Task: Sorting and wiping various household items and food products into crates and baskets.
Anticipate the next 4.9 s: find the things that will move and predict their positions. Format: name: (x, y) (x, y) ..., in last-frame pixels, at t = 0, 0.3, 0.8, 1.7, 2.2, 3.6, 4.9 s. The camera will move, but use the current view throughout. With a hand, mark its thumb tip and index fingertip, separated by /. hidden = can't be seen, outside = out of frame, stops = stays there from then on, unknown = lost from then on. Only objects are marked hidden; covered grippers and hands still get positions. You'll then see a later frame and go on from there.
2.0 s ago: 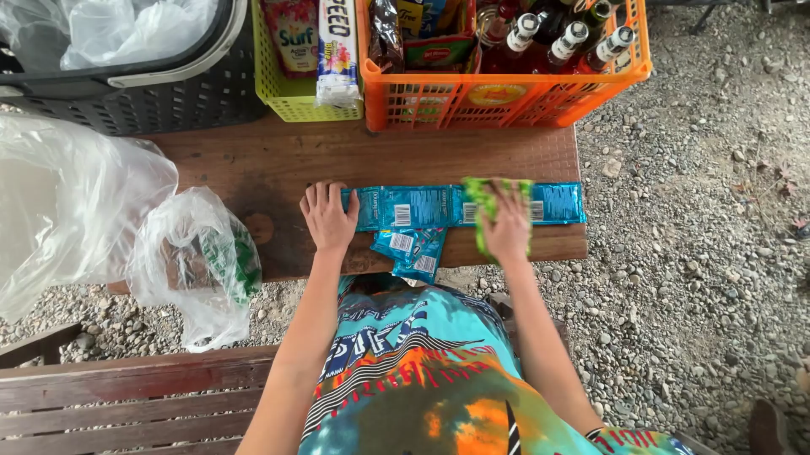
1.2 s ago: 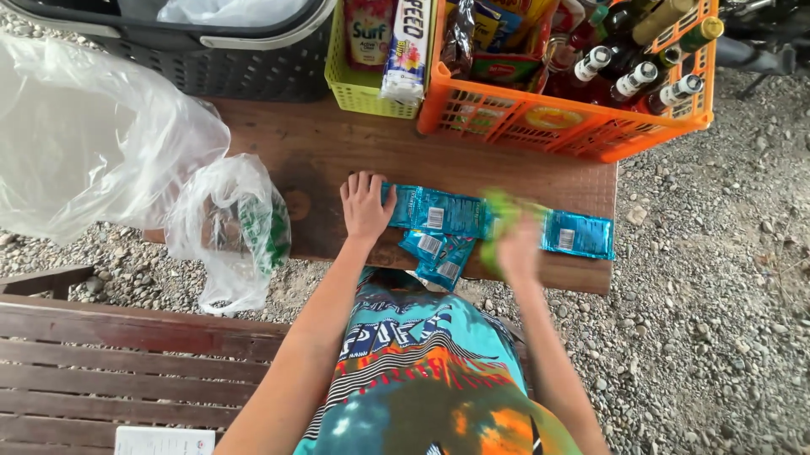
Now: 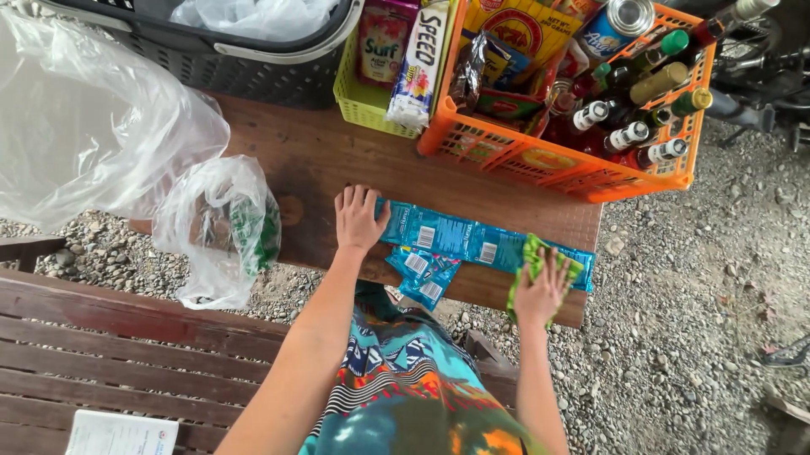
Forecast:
green striped cloth: (539, 265) (541, 272) (388, 211) (504, 239) (530, 289) (663, 274) (413, 202)
strip of blue Downy sachets: (472, 244) (472, 244) (472, 244) (472, 244) (470, 246) (491, 222) (416, 181)
left hand: (386, 201)/(378, 196) (385, 201)/(374, 191) (376, 198)/(374, 185) (380, 190)/(374, 183) (360, 204)/(348, 195) (419, 179)/(431, 161) (357, 211)/(358, 182)
right hand: (523, 262)/(540, 246) (531, 259)/(546, 244) (369, 224)/(372, 197) (488, 238)/(508, 219) (539, 282)/(557, 280) (653, 265)/(667, 260) (394, 198)/(408, 179)

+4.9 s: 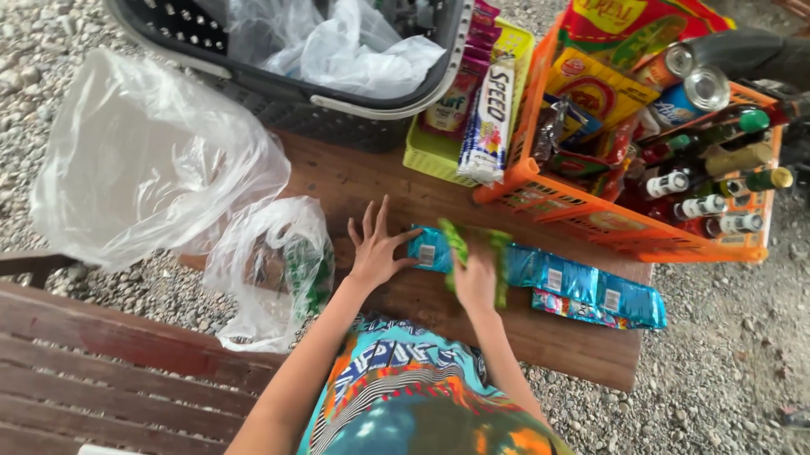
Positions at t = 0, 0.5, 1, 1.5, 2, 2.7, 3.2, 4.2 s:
green striped cloth: (473, 255) (466, 254) (527, 267) (423, 261) (537, 275) (577, 254) (419, 251) (459, 256)
left hand: (415, 262)/(417, 233) (418, 263)/(418, 229) (418, 263)/(419, 227) (387, 249)/(397, 200) (422, 265)/(396, 201) (420, 263)/(394, 202) (390, 255)/(393, 202) (416, 261)/(418, 228)
right hand: (455, 250)/(469, 232) (441, 261)/(450, 238) (506, 255)/(527, 240) (399, 271)/(404, 242) (525, 267)/(546, 251) (571, 249)/(577, 248) (404, 261)/(411, 233) (437, 266)/(467, 231)

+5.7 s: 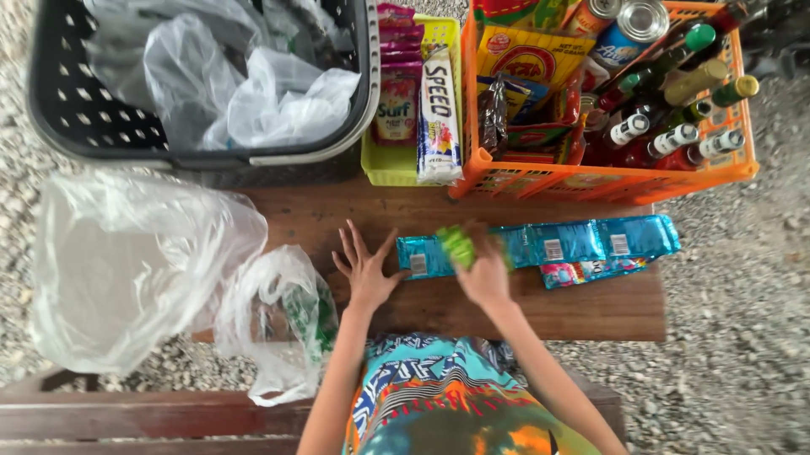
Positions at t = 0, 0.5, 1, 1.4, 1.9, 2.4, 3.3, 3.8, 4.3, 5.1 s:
green striped cloth: (463, 246) (429, 251) (602, 227) (436, 254) (477, 241) (591, 224) (529, 232) (556, 231) (412, 257) (599, 231)
left hand: (411, 274)/(393, 228) (409, 274)/(402, 238) (412, 270)/(400, 234) (409, 271)/(394, 230) (410, 274)/(371, 220) (411, 270)/(408, 241) (412, 273)/(407, 242) (411, 273)/(407, 242) (388, 271)/(398, 248) (407, 275)/(404, 243)
right hand: (459, 250)/(475, 222) (422, 254)/(428, 227) (584, 228)/(611, 205) (430, 264)/(437, 234) (475, 238)/(486, 214) (578, 222)/(603, 206) (520, 236)/(536, 209) (549, 235)/(564, 228) (401, 271)/(400, 236) (583, 234)/(606, 212)

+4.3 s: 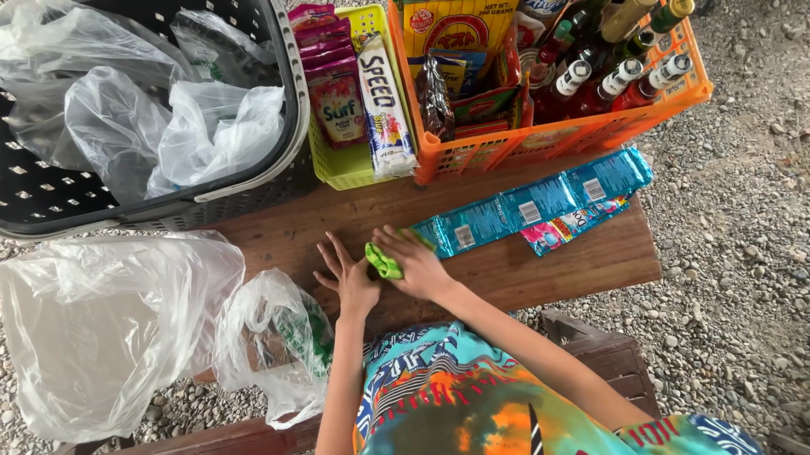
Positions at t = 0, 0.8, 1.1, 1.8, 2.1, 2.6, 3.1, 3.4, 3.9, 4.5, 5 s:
green striped cloth: (389, 258) (568, 187) (453, 230) (480, 209) (574, 181) (429, 245) (450, 222) (536, 187) (567, 188) stops
strip of blue Downy sachets: (514, 211) (514, 211) (514, 211) (514, 211) (514, 211) (514, 211) (514, 211) (514, 211) (514, 211) (496, 229) (533, 212)
left hand: (372, 276)/(376, 252) (390, 276)/(380, 245) (392, 275)/(381, 245) (390, 273)/(378, 241) (390, 275)/(375, 241) (390, 276)/(378, 244) (387, 277)/(375, 244) (388, 276)/(374, 244) (391, 264)/(369, 251) (394, 258)/(387, 244) (504, 246)/(486, 196)
right hand: (381, 275)/(372, 241) (553, 193)/(571, 165) (444, 237)/(449, 204) (474, 214)/(481, 184) (560, 188)/(575, 158) (419, 250)/(419, 224) (442, 217)/(448, 196) (531, 195)/(538, 166) (553, 194)/(568, 173) stops

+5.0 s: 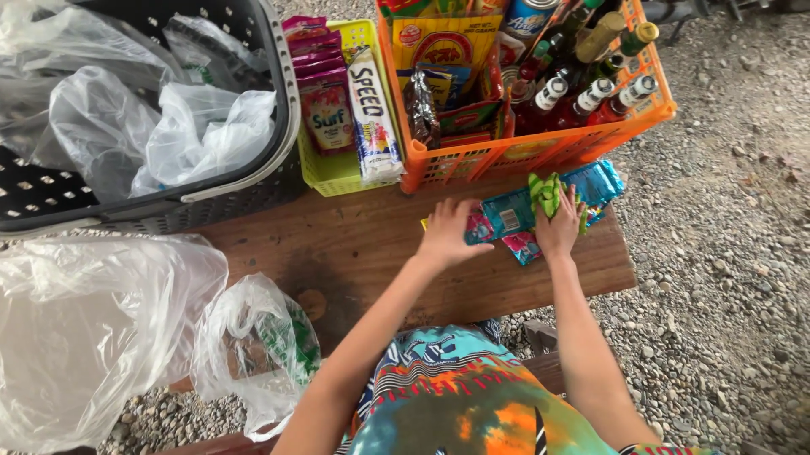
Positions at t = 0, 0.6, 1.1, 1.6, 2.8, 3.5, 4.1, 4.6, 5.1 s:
green striped cloth: (552, 197) (534, 205) (374, 267) (474, 201) (457, 212) (507, 208) (512, 222) (514, 235) (457, 282)
strip of blue Downy sachets: (516, 214) (471, 237) (439, 236) (433, 236) (433, 236) (444, 239) (443, 240) (458, 244) (440, 262)
left hand: (489, 249)/(472, 200) (420, 268)/(420, 235) (370, 272)/(362, 241) (368, 267)/(358, 240) (370, 268)/(358, 242) (385, 256)/(384, 253) (391, 200)/(389, 203) (430, 198)/(421, 192) (402, 218)/(399, 224)
right hand: (538, 201)/(552, 179) (529, 209)/(526, 209) (371, 280)/(361, 251) (472, 207)/(474, 178) (456, 219)/(457, 193) (503, 213)/(524, 191) (510, 226)/(518, 210) (515, 239)/(516, 236) (460, 283)/(457, 267)

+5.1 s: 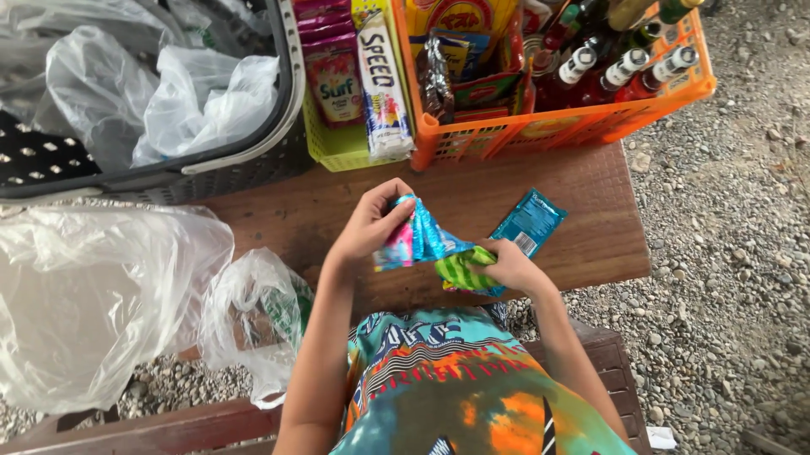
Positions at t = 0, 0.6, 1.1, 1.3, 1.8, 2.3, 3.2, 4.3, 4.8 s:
green striped cloth: (466, 268) (532, 283) (405, 240) (445, 220) (518, 187) (405, 231) (525, 194) (536, 207) (507, 202)
strip of blue Downy sachets: (449, 246) (470, 228) (465, 222) (484, 215) (455, 225) (465, 220) (452, 234) (453, 240) (449, 244)
left hand: (411, 201)/(408, 207) (407, 234)/(399, 230) (386, 247)/(381, 226) (391, 238)/(383, 231) (391, 236)/(382, 230) (387, 243)/(378, 222) (378, 258)/(376, 261) (449, 241)/(443, 234) (446, 246)/(440, 238)
right hand: (469, 269)/(467, 252) (536, 285)/(532, 261) (395, 251)/(387, 221) (440, 219)/(446, 188) (508, 188)/(513, 165) (402, 238)/(389, 205) (526, 202)/(533, 173) (521, 207)/(541, 189) (494, 206)/(509, 188)

